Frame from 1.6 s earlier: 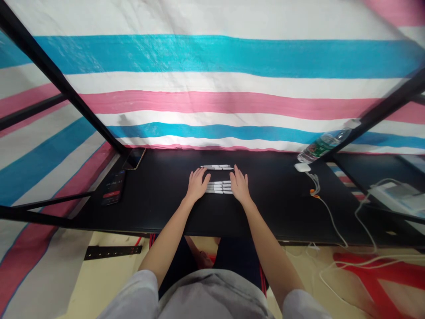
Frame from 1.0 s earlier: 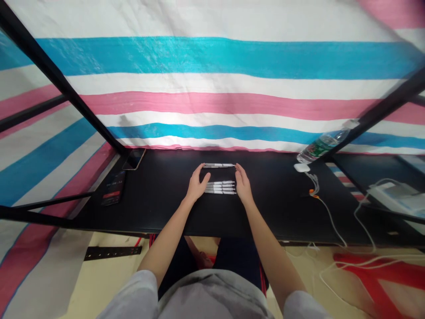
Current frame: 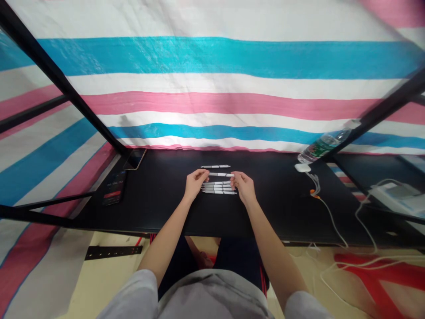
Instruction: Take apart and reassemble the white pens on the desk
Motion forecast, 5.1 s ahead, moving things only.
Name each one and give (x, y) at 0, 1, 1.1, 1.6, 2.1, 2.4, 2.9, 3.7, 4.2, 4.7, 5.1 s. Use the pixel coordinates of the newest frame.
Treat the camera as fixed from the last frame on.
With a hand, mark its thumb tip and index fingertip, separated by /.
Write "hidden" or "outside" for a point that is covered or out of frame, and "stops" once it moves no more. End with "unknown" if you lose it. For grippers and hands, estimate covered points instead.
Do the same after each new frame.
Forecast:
left hand: (209, 172)/(209, 172) (209, 173)/(209, 173) (209, 173)/(210, 173) (211, 175)/(211, 173) (212, 175)/(212, 177) (210, 175)/(208, 183) (212, 174)/(211, 171) (210, 173)/(209, 172) (209, 173)/(208, 177) (210, 173)/(209, 173) (211, 173)/(210, 173)

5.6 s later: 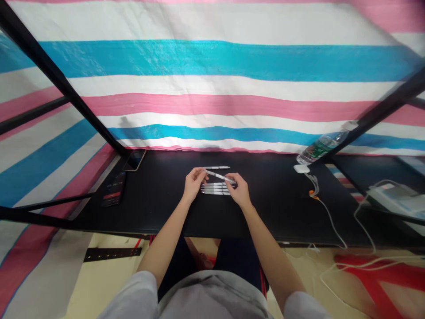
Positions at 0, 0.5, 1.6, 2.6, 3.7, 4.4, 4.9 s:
white pen with grey grip: (220, 176) (219, 179) (226, 180) (236, 174) (242, 174) (237, 176) (227, 178)
right hand: (227, 180)/(225, 177) (225, 183)/(219, 177) (227, 181)/(220, 174) (237, 173)/(234, 169) (240, 172)/(241, 169) (233, 176)/(235, 175) (228, 180)/(223, 173)

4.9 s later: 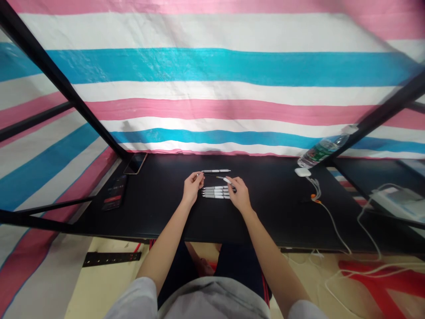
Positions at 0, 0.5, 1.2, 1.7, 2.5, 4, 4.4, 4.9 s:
left hand: (204, 173)/(204, 174) (213, 181)/(213, 182) (216, 183)/(213, 189) (213, 180)/(213, 184) (214, 181)/(214, 181) (204, 172)/(204, 172) (209, 178)/(207, 175) (211, 180)/(212, 177)
right hand: (229, 183)/(224, 177) (228, 186)/(220, 180) (222, 188)/(217, 183) (224, 186)/(220, 183) (224, 186)/(220, 181) (229, 183)/(225, 180) stops

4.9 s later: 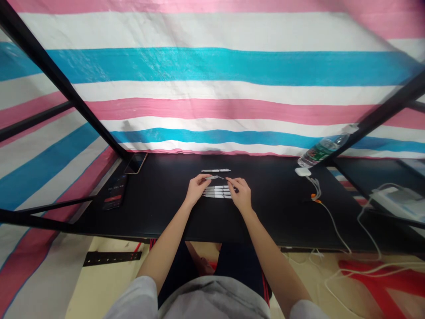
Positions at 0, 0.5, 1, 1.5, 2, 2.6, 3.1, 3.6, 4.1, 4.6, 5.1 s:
right hand: (230, 182)/(225, 178) (228, 183)/(224, 180) (227, 185)/(223, 183) (226, 184)/(224, 177) (231, 179)/(231, 180) stops

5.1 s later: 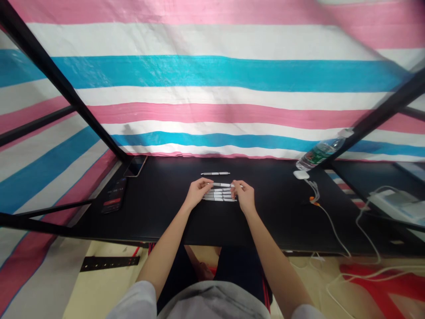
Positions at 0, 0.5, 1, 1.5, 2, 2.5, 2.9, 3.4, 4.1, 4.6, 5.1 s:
white pen with grey grip: (224, 184) (224, 185) (229, 182) (234, 181) (234, 181) (234, 181) (231, 182) (223, 182) (219, 185) stops
left hand: (214, 184)/(213, 183) (214, 183)/(214, 183) (216, 187)/(216, 184) (204, 176)/(209, 178) (206, 176)/(210, 180) (207, 178)/(211, 181) (212, 183)/(213, 181) (209, 183)/(210, 181) (207, 185)/(209, 187) (198, 180)/(201, 179) (146, 174)/(140, 168)
right hand: (233, 180)/(232, 185) (234, 180)/(232, 185) (238, 179)/(234, 179) (253, 176)/(244, 179) (253, 177)/(246, 181) (252, 177)/(245, 181) (250, 177)/(242, 181) (234, 183)/(231, 179) (229, 187)/(224, 181) (228, 188)/(224, 183) (229, 188)/(225, 185)

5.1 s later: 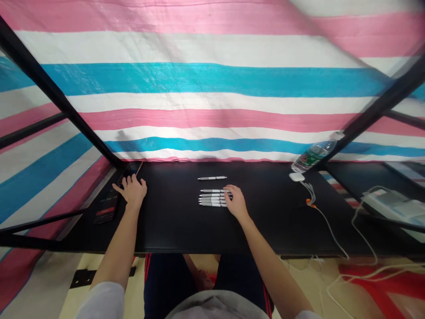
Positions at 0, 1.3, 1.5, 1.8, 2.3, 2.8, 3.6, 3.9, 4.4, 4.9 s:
white pen with grey grip: (212, 178) (212, 178) (212, 178) (212, 178) (212, 178) (212, 178) (212, 178) (212, 178) (212, 179) (225, 180)

